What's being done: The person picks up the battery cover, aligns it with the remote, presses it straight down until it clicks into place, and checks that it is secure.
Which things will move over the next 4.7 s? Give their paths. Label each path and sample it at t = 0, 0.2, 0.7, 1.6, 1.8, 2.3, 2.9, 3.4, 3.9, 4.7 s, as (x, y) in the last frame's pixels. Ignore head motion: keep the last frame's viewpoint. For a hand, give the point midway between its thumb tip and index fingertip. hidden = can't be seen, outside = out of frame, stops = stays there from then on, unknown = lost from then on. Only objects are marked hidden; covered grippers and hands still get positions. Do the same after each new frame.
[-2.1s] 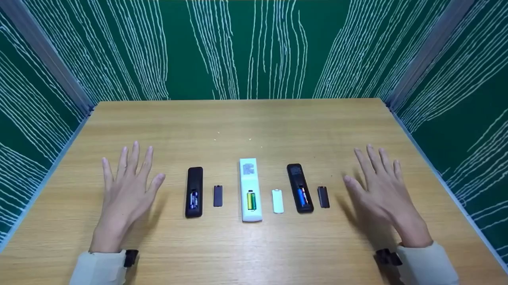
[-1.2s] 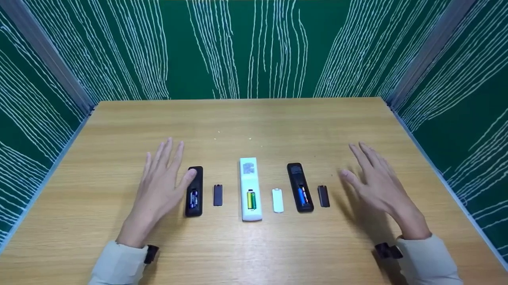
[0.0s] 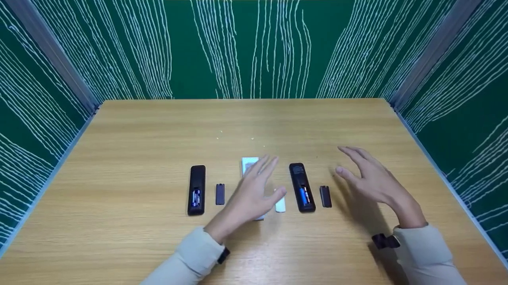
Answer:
left hand: (291, 170) (301, 174) (309, 179) (317, 186) (317, 189) (311, 192) stops
right hand: (347, 155) (344, 154) (338, 159) (334, 168) (333, 172) (332, 179) (332, 185) (332, 187) (332, 188) (331, 178)

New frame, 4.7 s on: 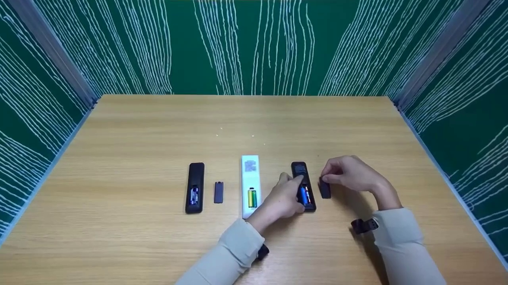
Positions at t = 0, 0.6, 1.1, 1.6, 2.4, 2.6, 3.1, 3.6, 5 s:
black battery cover: (325, 188) (322, 181) (317, 180) (312, 184) (307, 190) (307, 191) (308, 191) stops
right hand: (333, 177) (333, 170) (328, 170) (322, 174) (318, 180) (318, 181) (318, 181) stops

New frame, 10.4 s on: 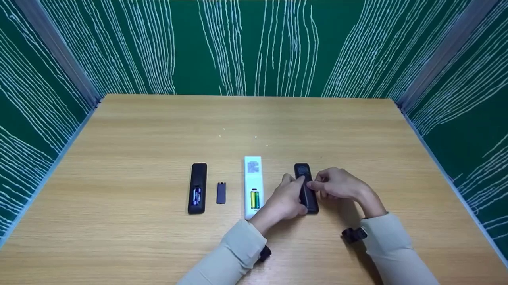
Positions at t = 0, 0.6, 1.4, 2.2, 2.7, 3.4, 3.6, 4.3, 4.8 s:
right hand: (323, 187) (323, 187) (325, 187) (326, 194) (327, 198) (328, 197) (328, 195) stops

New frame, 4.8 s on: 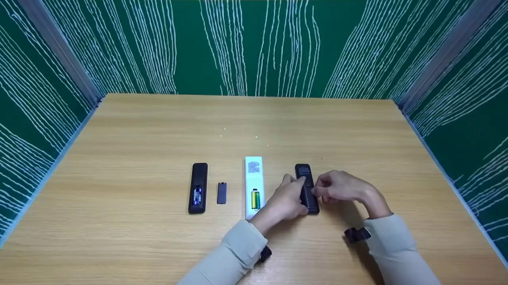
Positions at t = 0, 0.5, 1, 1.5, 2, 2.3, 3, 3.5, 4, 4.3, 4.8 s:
left hand: (314, 192) (315, 192) (315, 192) (315, 191) (315, 192) (315, 192) (314, 191) (313, 183) (313, 173) (302, 169) (284, 171)
right hand: (326, 193) (328, 196) (328, 201) (329, 199) (327, 196) (327, 194) (327, 193) (326, 191) (323, 181) (320, 174) (315, 169)

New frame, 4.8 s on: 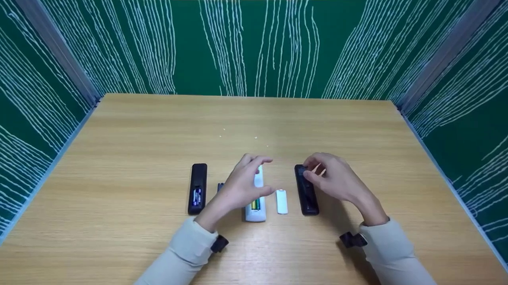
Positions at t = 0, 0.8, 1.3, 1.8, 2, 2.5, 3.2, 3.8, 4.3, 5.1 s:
left hand: (284, 172) (264, 183) (264, 188) (264, 193) stops
right hand: (314, 169) (293, 166) (289, 167) (289, 171) (289, 172) (288, 173) (287, 180) (287, 187) (289, 189) (290, 191)

